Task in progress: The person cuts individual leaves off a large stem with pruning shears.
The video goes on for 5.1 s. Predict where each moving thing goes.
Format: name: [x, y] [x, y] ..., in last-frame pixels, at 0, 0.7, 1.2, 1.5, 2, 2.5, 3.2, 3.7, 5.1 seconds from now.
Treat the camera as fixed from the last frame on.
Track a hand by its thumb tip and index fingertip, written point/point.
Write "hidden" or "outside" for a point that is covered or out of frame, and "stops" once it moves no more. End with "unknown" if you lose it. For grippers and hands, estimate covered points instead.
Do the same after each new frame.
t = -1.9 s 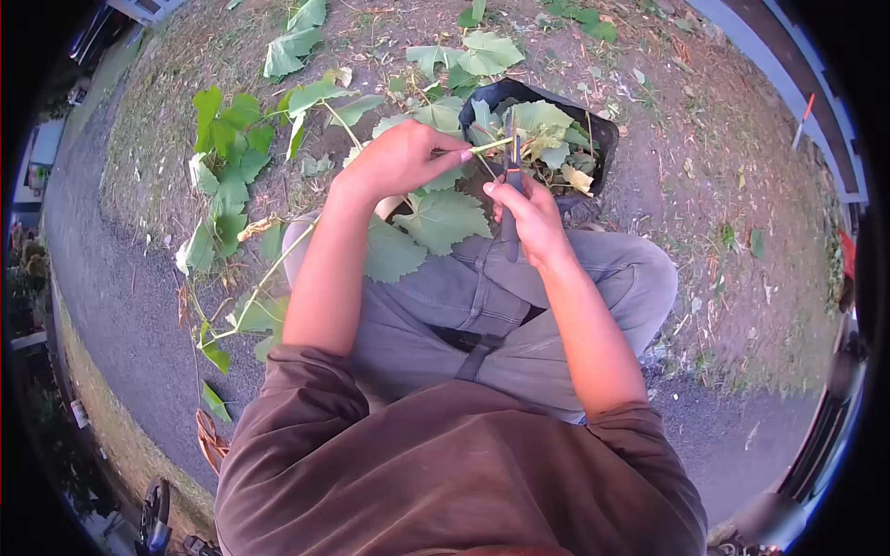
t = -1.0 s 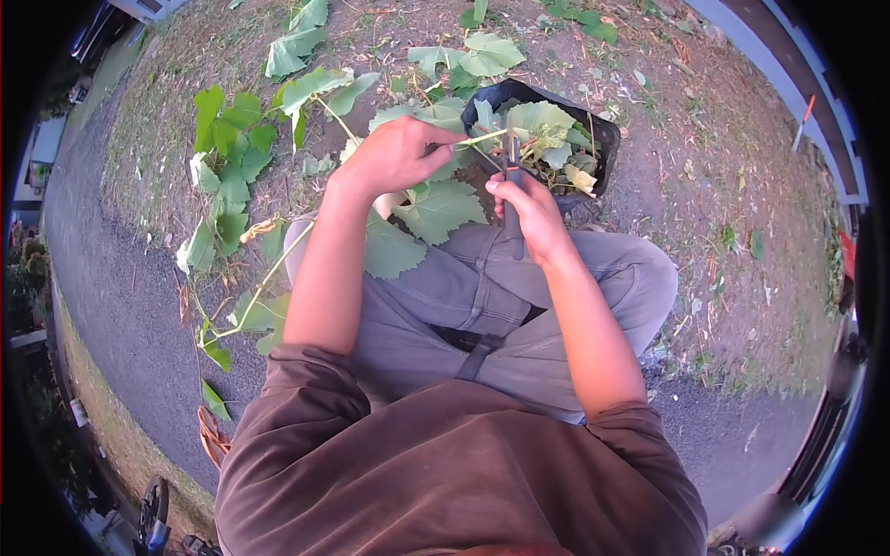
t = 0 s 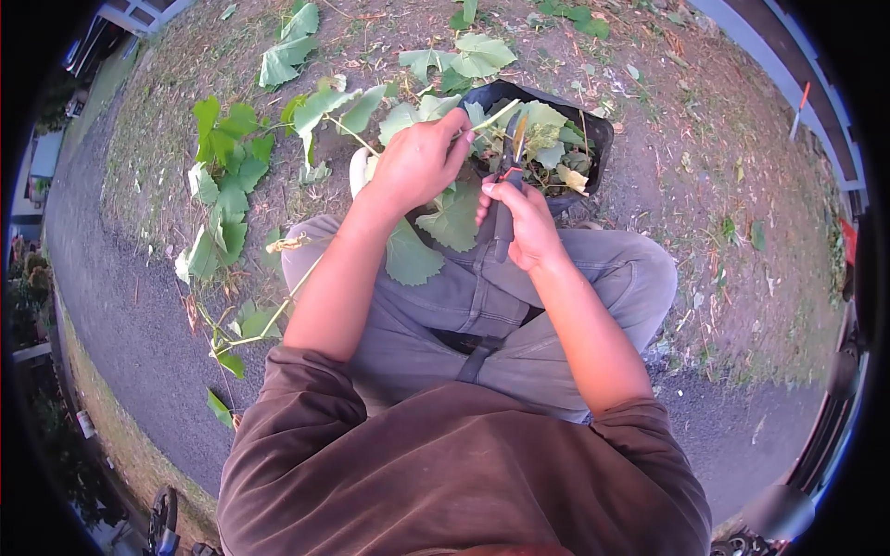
long leafy vine stem: [378, 175] [380, 177] [376, 175] [383, 177] [387, 181] [394, 183] [399, 191] [385, 186] [374, 184]
left hand: [466, 138]/[458, 133] [468, 143]/[463, 138] [462, 128]/[455, 123] [471, 136]/[464, 130] [480, 142]/[469, 138] [490, 146]/[478, 142] [496, 157]/[491, 159] [480, 154]/[474, 155] [473, 155]/[469, 153]
right hand: [487, 183]/[484, 185] [491, 185]/[474, 185] [503, 174]/[487, 182] [491, 182]/[467, 188] [496, 179]/[482, 193] [483, 182]/[480, 192] [492, 172]/[487, 183] [501, 169]/[485, 178] [487, 175]/[476, 187]

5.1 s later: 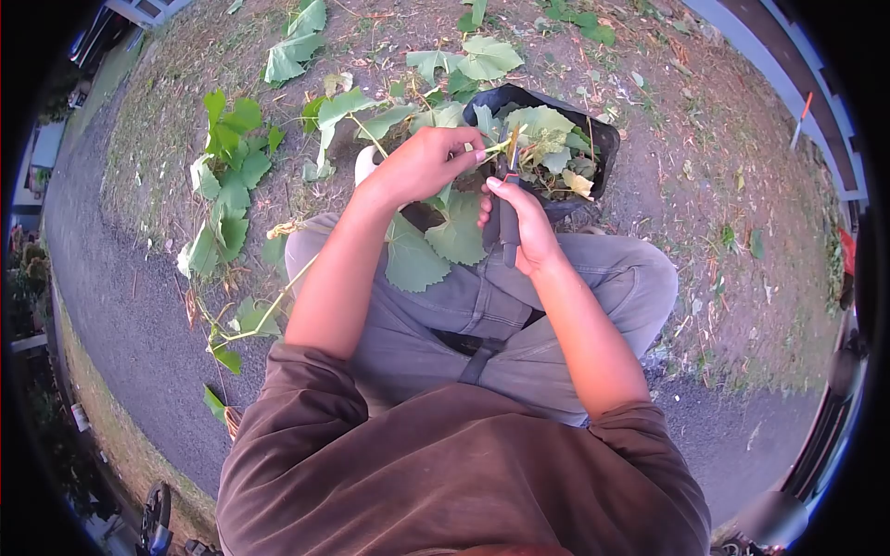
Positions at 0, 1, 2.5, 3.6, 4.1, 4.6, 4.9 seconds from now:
pruning shears with black handles: [506, 181] [508, 183] [525, 179] [507, 196] [497, 190] stops
long leafy vine stem: [381, 183] [378, 179] [402, 177] [423, 147] [377, 157] [369, 160] [363, 162]
left hand: [481, 158]/[476, 156] [471, 154]/[480, 143] [493, 156]/[491, 149] [515, 108]/[520, 89] [454, 124]/[449, 93] [438, 122]/[463, 92] [420, 123]/[448, 118]
right hand: [495, 178]/[483, 189] [502, 179]/[479, 174] [498, 177]/[499, 187] [493, 189]/[480, 200] [486, 189]/[473, 197] [481, 192]/[473, 202] [477, 194]/[469, 203]

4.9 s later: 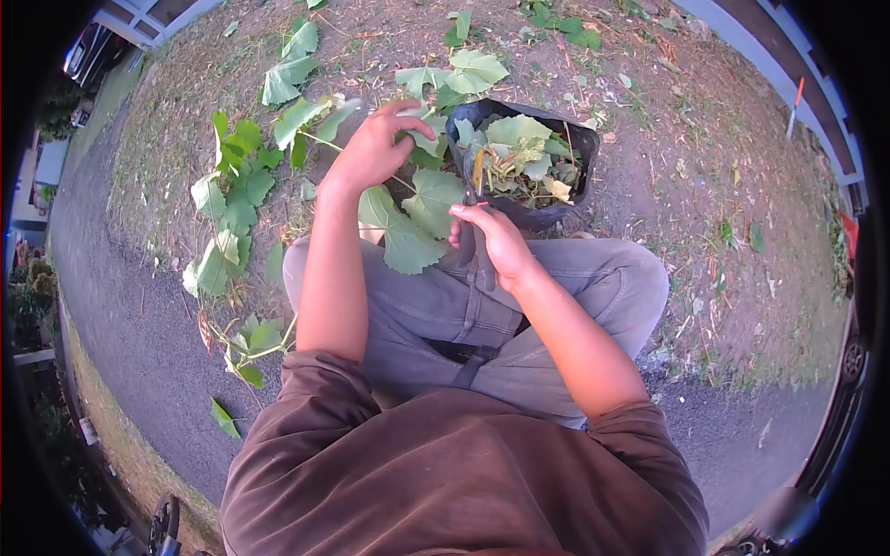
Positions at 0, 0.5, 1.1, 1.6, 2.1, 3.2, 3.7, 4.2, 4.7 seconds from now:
pruning shears with black handles: [473, 204] [471, 204] [478, 199] [493, 193] [501, 189] [488, 204] [562, 169] [636, 177] [597, 190]
long leafy vine stem: [350, 181] [361, 185] [368, 186] [373, 188] [373, 189] [381, 196] [395, 200] stops
black plastic bag of leaves: [527, 163] [527, 163] [527, 163] [527, 163] [527, 163] [527, 163] [519, 161] [532, 166] [548, 177]
left hand: [403, 141]/[429, 134] [434, 124]/[456, 112] [463, 127]/[465, 116] [479, 148]/[481, 138] [473, 150]/[479, 141] [485, 167]/[489, 157] [488, 166]/[494, 122] [553, 149]/[578, 144] [558, 139]/[566, 134]
right hand: [459, 206]/[453, 215] [458, 207]/[453, 216] [464, 200]/[460, 212] [474, 192]/[470, 198] [478, 188]/[483, 205] [478, 203]/[462, 204] [564, 171]/[541, 155] [624, 182]/[642, 170] [592, 212]/[611, 203]

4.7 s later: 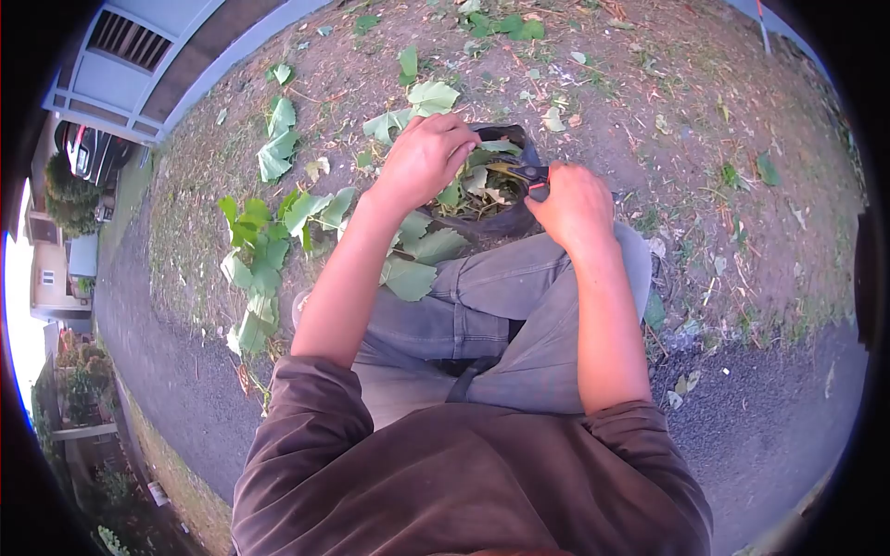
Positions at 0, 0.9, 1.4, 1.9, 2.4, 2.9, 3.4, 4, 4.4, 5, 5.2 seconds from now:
pruning shears with black handles: [535, 179] [519, 182] [532, 171] [509, 191] [494, 189] [493, 196] [519, 170] [520, 167] [516, 171] [480, 197] [449, 234]
long leafy vine stem: [362, 239] [362, 239] [362, 239] [362, 239] [362, 239] [362, 239] [362, 239] [362, 239] [362, 239] [358, 269] [357, 268]
black plastic bag of leaves: [483, 183] [476, 181] [471, 180] [462, 181] [455, 180] [458, 181] [457, 176] [482, 183] [489, 178] [475, 178] [475, 178]
single broad green leaf: [496, 146] [480, 149] [481, 180] [466, 171] [456, 178] [461, 169] [473, 172] [496, 178] hidden hidden hidden
left hand: [468, 146]/[475, 139] [443, 145]/[446, 142] [465, 180]/[463, 163] [434, 181]/[444, 169] [441, 184]/[443, 174] [442, 175]/[444, 163] [456, 186]/[455, 150] [503, 218]/[523, 200] [507, 216]/[520, 191] [389, 235]/[382, 224] [378, 232]/[378, 217]
right hand: [536, 203]/[557, 186] [522, 200]/[540, 191] [525, 194]/[545, 173] [516, 213]/[529, 180] [508, 211]/[513, 172] [508, 212]/[513, 199] [507, 190]/[528, 179] [519, 187]/[534, 172] [511, 189]/[527, 172] [475, 209]/[455, 197] [442, 246]/[431, 243]

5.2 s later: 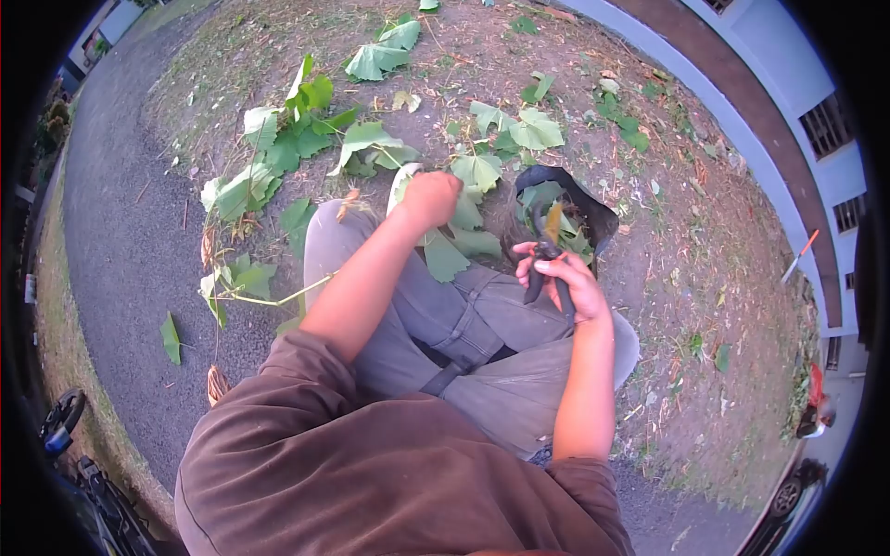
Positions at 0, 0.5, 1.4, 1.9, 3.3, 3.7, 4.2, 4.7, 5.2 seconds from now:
pruning shears with black handles: [547, 257] [528, 256] [539, 250] [552, 244] [560, 245] [556, 239] [554, 243] [561, 235] [562, 237]
long leafy vine stem: [407, 215] [361, 168] [379, 200] stops
short leafy vine sprig: hidden hidden [534, 113] [525, 224] [523, 202] [520, 193] [519, 189] [522, 188] [528, 205]
left hand: [448, 201]/[454, 189] [425, 126]/[418, 103] [513, 73]/[523, 81] [525, 229]/[524, 216] [502, 207]/[526, 193] [514, 198]/[518, 194] [514, 199]/[515, 193] [510, 195]/[514, 191] [515, 213]/[525, 202]
right hand: [542, 263]/[520, 251] [521, 262]/[509, 253] [531, 250]/[516, 245] [544, 239]/[533, 238] [544, 239]/[541, 247] [557, 242]/[531, 233] [545, 234]/[538, 246] [563, 233]/[539, 228] [553, 239]/[539, 234]

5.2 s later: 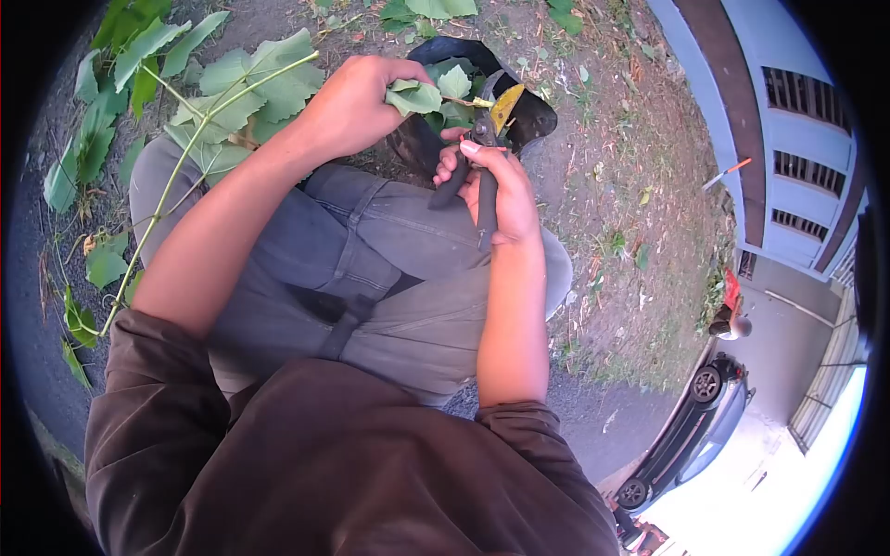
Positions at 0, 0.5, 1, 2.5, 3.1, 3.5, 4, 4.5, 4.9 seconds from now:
pruning shears with black handles: [481, 140] [474, 143] [472, 149] [458, 147] [458, 144] [463, 151] [446, 146] [442, 149] [461, 147]
short leafy vine sprig: [428, 93] [424, 97] [425, 95] [416, 89] [418, 97] [420, 96] [412, 73] [415, 78] [432, 113]
left hand: [408, 105]/[425, 89] [397, 103]/[422, 83] [392, 103]/[423, 80] [404, 104]/[411, 88] [417, 104]/[424, 92] [429, 108]/[423, 90] [429, 85]/[414, 76] [428, 77]/[429, 67] [427, 119]/[446, 107]
right hand: [469, 145]/[445, 135] [457, 143]/[444, 142] [448, 141]/[447, 156] [440, 150]/[423, 144] [439, 144]/[429, 151] [445, 141]/[441, 163] [436, 146]/[417, 151] [433, 150]/[413, 146] [454, 142]/[428, 151]

